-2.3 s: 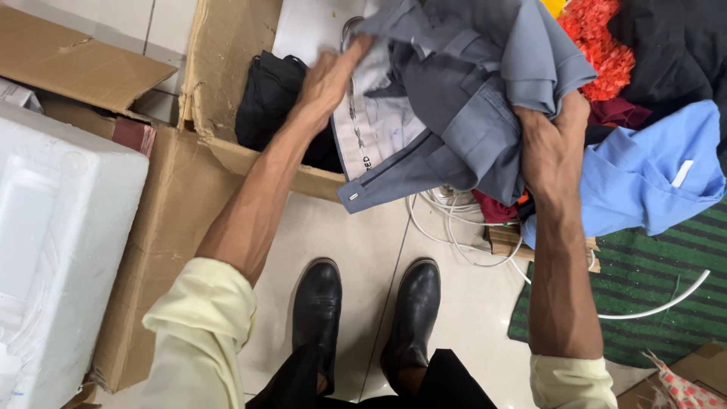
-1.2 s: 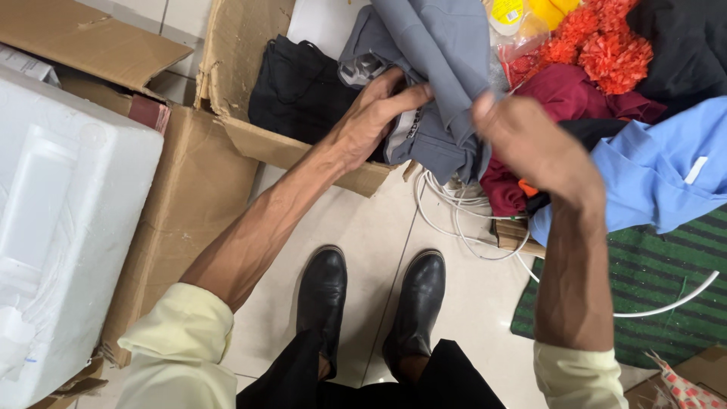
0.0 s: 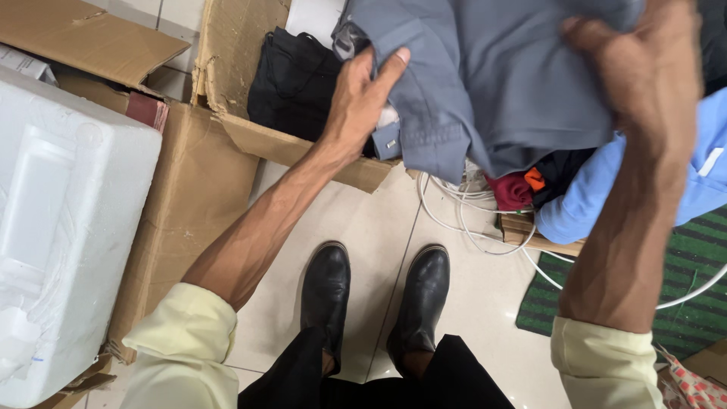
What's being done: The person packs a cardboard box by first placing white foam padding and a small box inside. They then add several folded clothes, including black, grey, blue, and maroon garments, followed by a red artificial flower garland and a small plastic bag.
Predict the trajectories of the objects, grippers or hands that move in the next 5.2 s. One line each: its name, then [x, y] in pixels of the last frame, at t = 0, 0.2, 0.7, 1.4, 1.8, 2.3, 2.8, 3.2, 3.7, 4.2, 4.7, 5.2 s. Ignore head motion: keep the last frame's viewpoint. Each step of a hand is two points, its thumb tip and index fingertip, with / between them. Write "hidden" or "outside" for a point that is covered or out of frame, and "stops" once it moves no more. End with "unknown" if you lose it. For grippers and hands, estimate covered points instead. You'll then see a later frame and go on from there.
grey trousers: [477, 80] [462, 92] [426, 66] [499, 91] [480, 91] [449, 79] [417, 63] [481, 18] [417, 21] [402, 32] [393, 38] [403, 39]
left hand: [407, 56]/[410, 68] [419, 49]/[403, 81] [413, 60]/[414, 86] [395, 89]/[389, 71] [420, 143]/[430, 98] [413, 139]/[421, 105] [403, 123]/[416, 97] [403, 48]/outside [351, 67]/[382, 4] [351, 92]/[361, 56] [336, 56]/[331, 24] [392, 71]/[378, 71]
right hand: [571, 31]/[588, 19] [507, 53]/[545, 36] [425, 88]/[469, 49] [608, 44]/[601, 31] [546, 42]/[566, 26] [454, 64]/[479, 18] [392, 119]/[450, 46] [441, 36]/outside [418, 40]/[394, 33] [429, 43]/[409, 34] [410, 44]/[389, 40] [423, 60]/[416, 42]

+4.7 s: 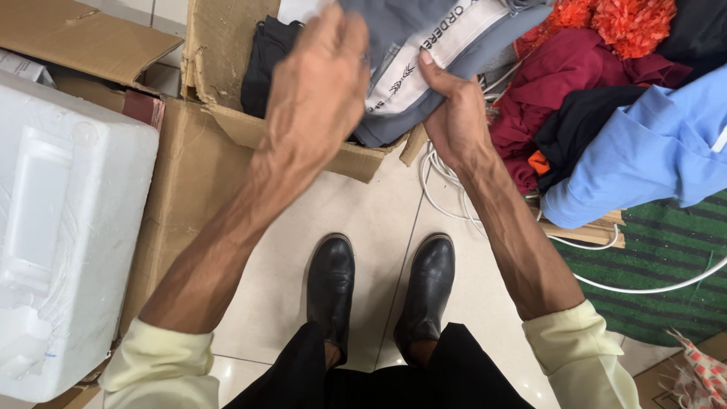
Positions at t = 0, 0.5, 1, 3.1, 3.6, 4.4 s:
grey trousers: [415, 51] [425, 52] [387, 90] [370, 60] [356, 78] [349, 70]
left hand: [359, 67]/[356, 36] [413, 83]/[399, 83] [330, 58]/[341, 25] [396, 191]/[401, 178] [307, 108]/[312, 56] [334, 122]/[324, 55]
right hand: [430, 58]/[409, 53] [443, 73]/[435, 56] [452, 62]/[449, 66] [392, 41]/[406, 2] [380, 79]/[394, 36] [376, 66]/[385, 34]

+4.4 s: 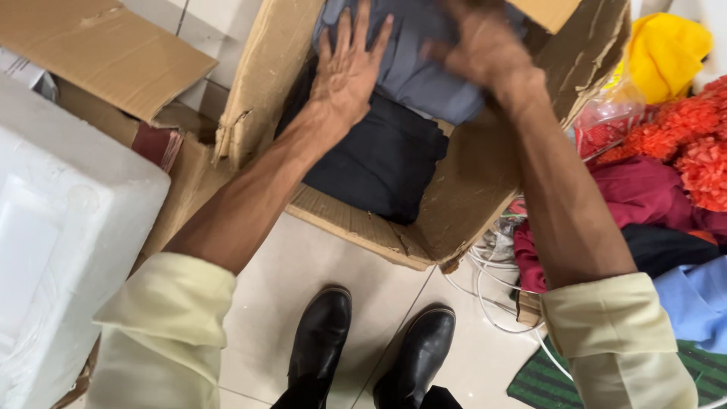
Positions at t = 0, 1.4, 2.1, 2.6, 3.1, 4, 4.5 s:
grey trousers: [415, 57] [477, 71] stops
light blue garment: hidden outside [712, 336] [688, 293] [456, 136] [362, 105] [383, 87]
left hand: [365, 103]/[384, 16] [619, 213]/[638, 200] [667, 297]/[662, 201] [651, 222]/[629, 164] unknown
right hand: [436, 48]/[459, 7] [653, 308]/[699, 316] outside outside/[678, 220] [485, 133]/[533, 79] [377, 184]/[390, 95] [397, 161]/[407, 96]

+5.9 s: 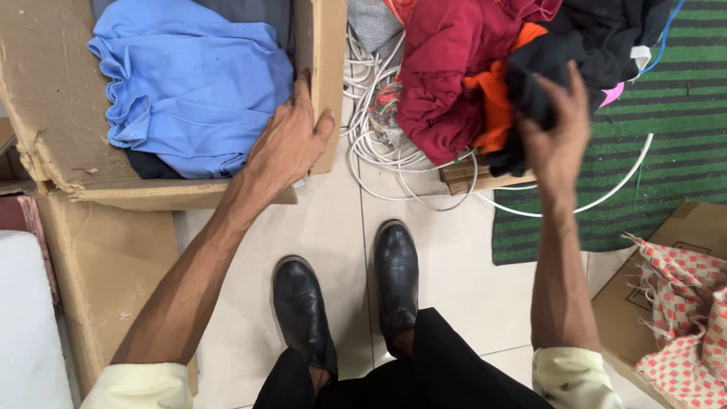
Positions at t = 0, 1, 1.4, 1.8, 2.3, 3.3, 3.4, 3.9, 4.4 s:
black and orange garment: [534, 91] [614, 102] [653, 75] [558, 49] [74, 73] [145, 110] [143, 106] [183, 92] [174, 78]
left hand: [329, 112]/[299, 72] [332, 183]/[316, 104] [329, 168]/[308, 117] [339, 187]/[318, 149] outside [144, 118]/[123, 60] [152, 104]/[95, 49] [235, 180]/[172, 84] [236, 176]/[179, 78]
right hand: [515, 115]/[537, 75] [654, 108]/[685, 88] [695, 126]/[711, 101] [621, 62]/[635, 21] [117, 35]/[34, 2] [174, 118]/[158, 20] [183, 114]/[154, 30] [248, 143]/[205, 42] [261, 137]/[242, 83]

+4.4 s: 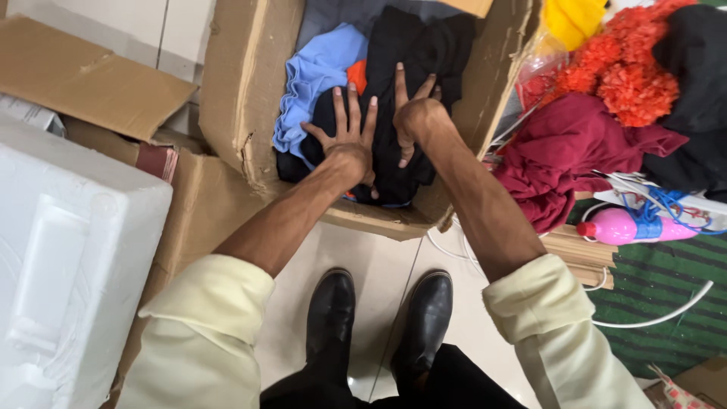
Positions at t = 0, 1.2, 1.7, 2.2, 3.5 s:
black and orange garment: [392, 102] [402, 130] [463, 194] stops
black garment: [693, 97] [693, 97] outside outside outside
maroon garment: [574, 148] [574, 148] [574, 148] [574, 148] [590, 217]
left hand: [375, 190]/[371, 97] [373, 200]/[372, 132] [613, 401]/[618, 380] [564, 334]/[565, 319] [585, 206]/[557, 170]
right hand: [407, 167]/[405, 116] [460, 230]/[447, 205] outside outside outside

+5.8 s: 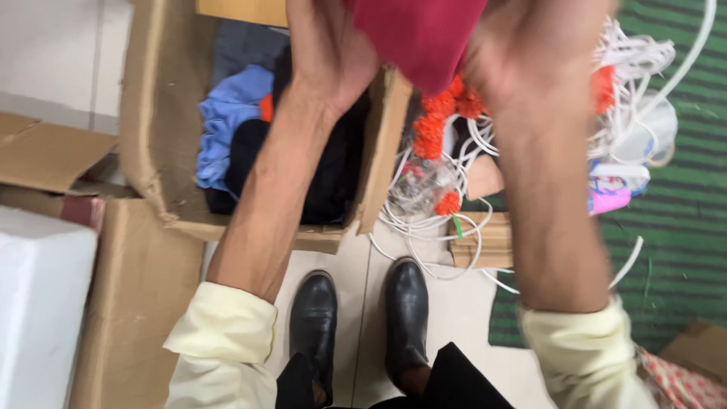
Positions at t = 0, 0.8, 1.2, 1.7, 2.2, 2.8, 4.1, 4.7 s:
black garment: hidden hidden hidden [317, 28] [244, 33] [317, 34] hidden hidden
maroon garment: [418, 34] [322, 59] [402, 63] [398, 87] [346, 94] [395, 121] [301, 15] [331, 28]
left hand: outside outside [362, 27]/outside [327, 59]/[331, 37] [279, 76]/[257, 44] [341, 103]/[315, 40] [212, 13]/[219, 8] [298, 31]/[273, 41]
right hand: outside [375, 84]/[415, 17] [420, 55]/[431, 32] [443, 79]/[418, 78] [433, 49]/[422, 21] [438, 52]/[431, 23] outside outside

